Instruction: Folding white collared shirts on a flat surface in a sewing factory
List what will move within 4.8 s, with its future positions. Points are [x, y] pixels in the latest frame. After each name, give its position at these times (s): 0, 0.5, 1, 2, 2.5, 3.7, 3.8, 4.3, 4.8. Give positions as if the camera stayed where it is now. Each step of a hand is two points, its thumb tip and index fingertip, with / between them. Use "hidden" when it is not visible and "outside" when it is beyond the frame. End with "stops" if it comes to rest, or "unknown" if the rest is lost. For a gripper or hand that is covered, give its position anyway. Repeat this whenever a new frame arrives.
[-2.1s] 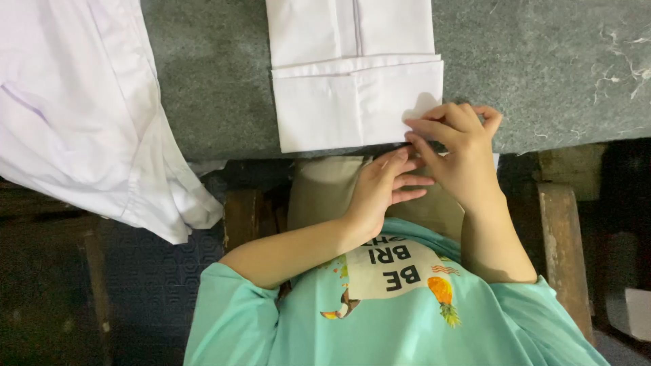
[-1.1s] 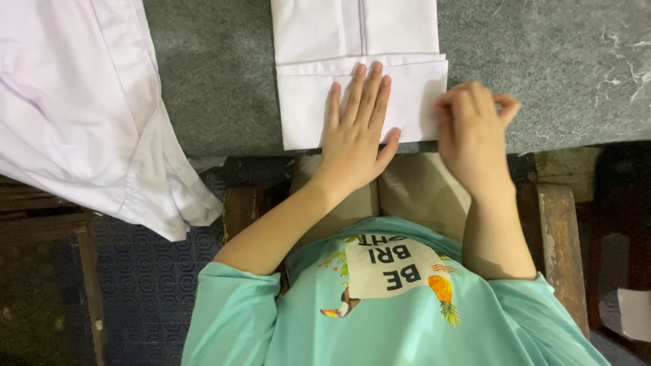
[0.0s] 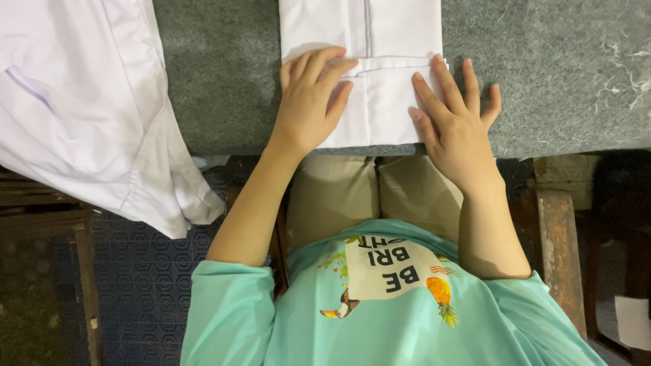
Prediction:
white collared shirt with red flag patch and pocket badge: [364, 61] [364, 61] [364, 61] [364, 61] [364, 61] [361, 40] stops
left hand: [348, 85]/[353, 66] [356, 84]/[355, 80] [355, 87]/[360, 80] [350, 85]/[363, 75] [354, 87]/[358, 77] [316, 86]/[318, 68] [300, 85]/[305, 68] [285, 68]/[291, 71] [288, 80]/[289, 65]
right hand: [416, 112]/[414, 79] [368, 153]/[358, 122] [374, 149]/[365, 118] [380, 126]/[381, 132] [553, 91]/[533, 117] [424, 79]/[430, 78] [432, 75]/[434, 74] [564, 63]/[592, 33] [448, 71]/[453, 62]

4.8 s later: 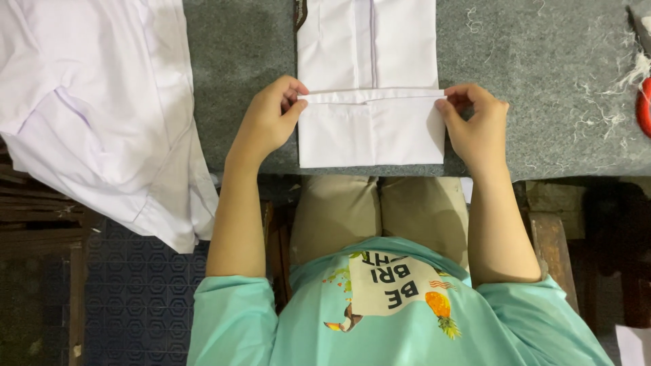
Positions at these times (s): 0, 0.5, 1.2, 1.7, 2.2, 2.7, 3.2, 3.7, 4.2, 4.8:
white collared shirt with red flag patch and pocket badge: [368, 73] [368, 71] [369, 65] [371, 65] [369, 63] [369, 57] [371, 42] stops
left hand: [303, 107]/[304, 95] [301, 100]/[304, 88] [314, 108]/[303, 78] [304, 112]/[282, 88] [312, 103]/[297, 95] [304, 104]/[298, 84] [336, 170]/[324, 120] [319, 167]/[330, 141] [318, 167]/[325, 129] [302, 138]/[324, 108]
right hand: [442, 104]/[447, 96] [440, 99]/[444, 89] [439, 95]/[444, 63] [451, 96]/[464, 76] [442, 95]/[447, 74] [443, 97]/[452, 61] [429, 143]/[437, 98] [414, 172]/[407, 128] [429, 153]/[415, 128] [435, 141]/[422, 105]

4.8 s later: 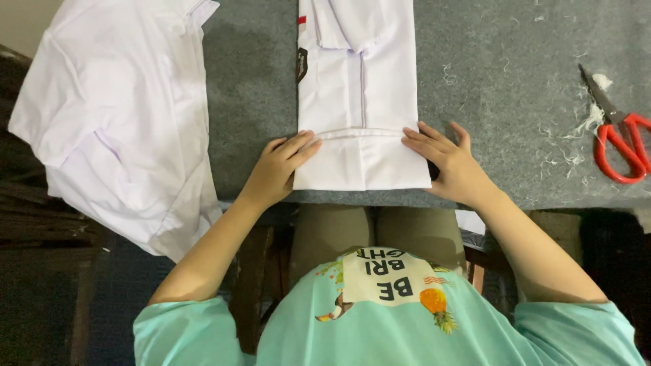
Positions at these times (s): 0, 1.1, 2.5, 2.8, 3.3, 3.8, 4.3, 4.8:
white collared shirt with red flag patch and pocket badge: [359, 91] [370, 125] [369, 86] [367, 93] [367, 89] [362, 95] [332, 117] [334, 114]
left hand: [300, 169]/[320, 143] [310, 188]/[313, 179] [350, 21]/[349, 17] [330, 45]/[324, 39] [323, 42]/[322, 37] [319, 52]/[314, 55] [262, 140]/[251, 131] [317, 110]/[285, 87]
right hand: [417, 174]/[404, 143] [454, 185]/[450, 188] [400, 41]/[407, 44] [390, 39]/[395, 39] [428, 69]/[428, 64] [465, 96]/[464, 90] [391, 169]/[403, 120] [406, 146]/[401, 124]

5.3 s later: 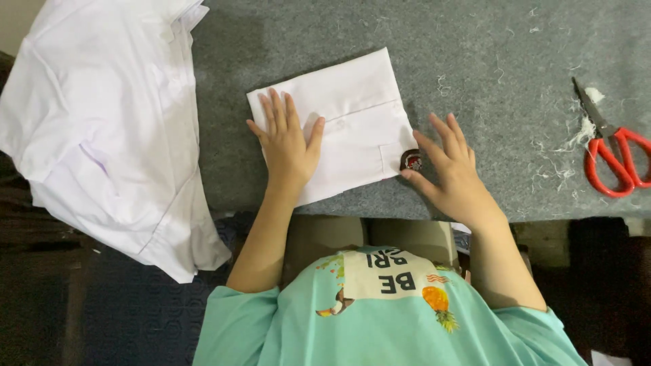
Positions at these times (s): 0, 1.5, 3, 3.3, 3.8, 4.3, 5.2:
left hand: [322, 121]/[287, 96] [320, 128]/[295, 107] [380, 59]/[375, 62] [380, 59]/[375, 61] [381, 59]/[379, 59] [387, 55]/[384, 57] [330, 137]/[297, 109]
right hand: [403, 175]/[413, 138] [373, 137]/[389, 95] [414, 180]/[428, 157] [422, 171]/[427, 170] [424, 174]/[428, 172] [425, 171]/[430, 180] [369, 138]/[390, 101]

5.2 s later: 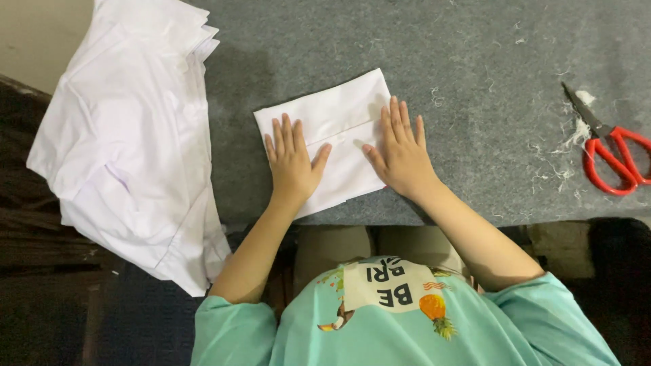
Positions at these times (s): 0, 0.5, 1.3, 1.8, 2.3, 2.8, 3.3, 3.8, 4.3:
white collared shirt with red flag patch and pocket badge: [334, 142] [334, 142] [334, 142] [335, 143] [335, 142] [335, 142] [335, 143] [316, 113] [370, 142]
left hand: [330, 149]/[298, 124] [297, 146]/[272, 126] [256, 120]/[239, 112] [274, 168]/[275, 170] [273, 159]/[250, 140] [325, 146]/[290, 122] [284, 155]/[267, 150] [226, 125]/[223, 107] [318, 161]/[303, 142]
right hand: [365, 147]/[384, 112] [367, 137]/[387, 110] [335, 195]/[342, 155] [401, 147]/[412, 152] [410, 126]/[418, 117] [349, 124]/[361, 99] [306, 221]/[295, 167] [356, 143]/[349, 130] [433, 112]/[449, 98]

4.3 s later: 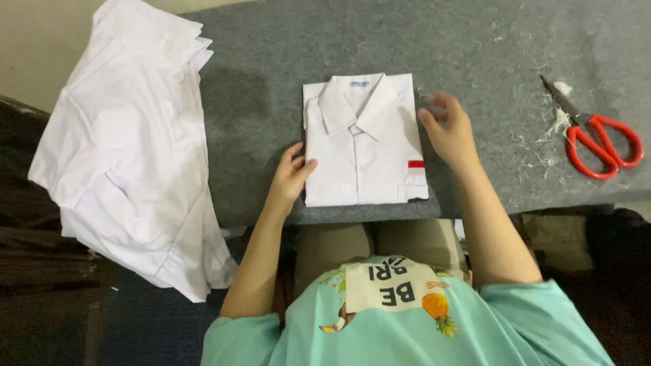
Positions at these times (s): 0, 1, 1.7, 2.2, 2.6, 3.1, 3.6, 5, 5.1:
white collared shirt with red flag patch and pocket badge: [363, 142] [366, 144] [373, 152] stops
left hand: [314, 163]/[299, 146] [317, 207]/[317, 207] [318, 127]/[316, 112] [316, 120]/[320, 116] [320, 117]/[324, 110] [324, 120]/[321, 102] [316, 112]/[314, 126] [312, 112]/[312, 98] [312, 112]/[311, 99]
right hand: [421, 110]/[435, 97] [429, 194]/[433, 174] [432, 124]/[431, 115] [403, 105]/[402, 101] [404, 102]/[401, 95] [408, 106]/[405, 93] [412, 102]/[423, 116] [410, 98]/[410, 86] [410, 99]/[411, 87]

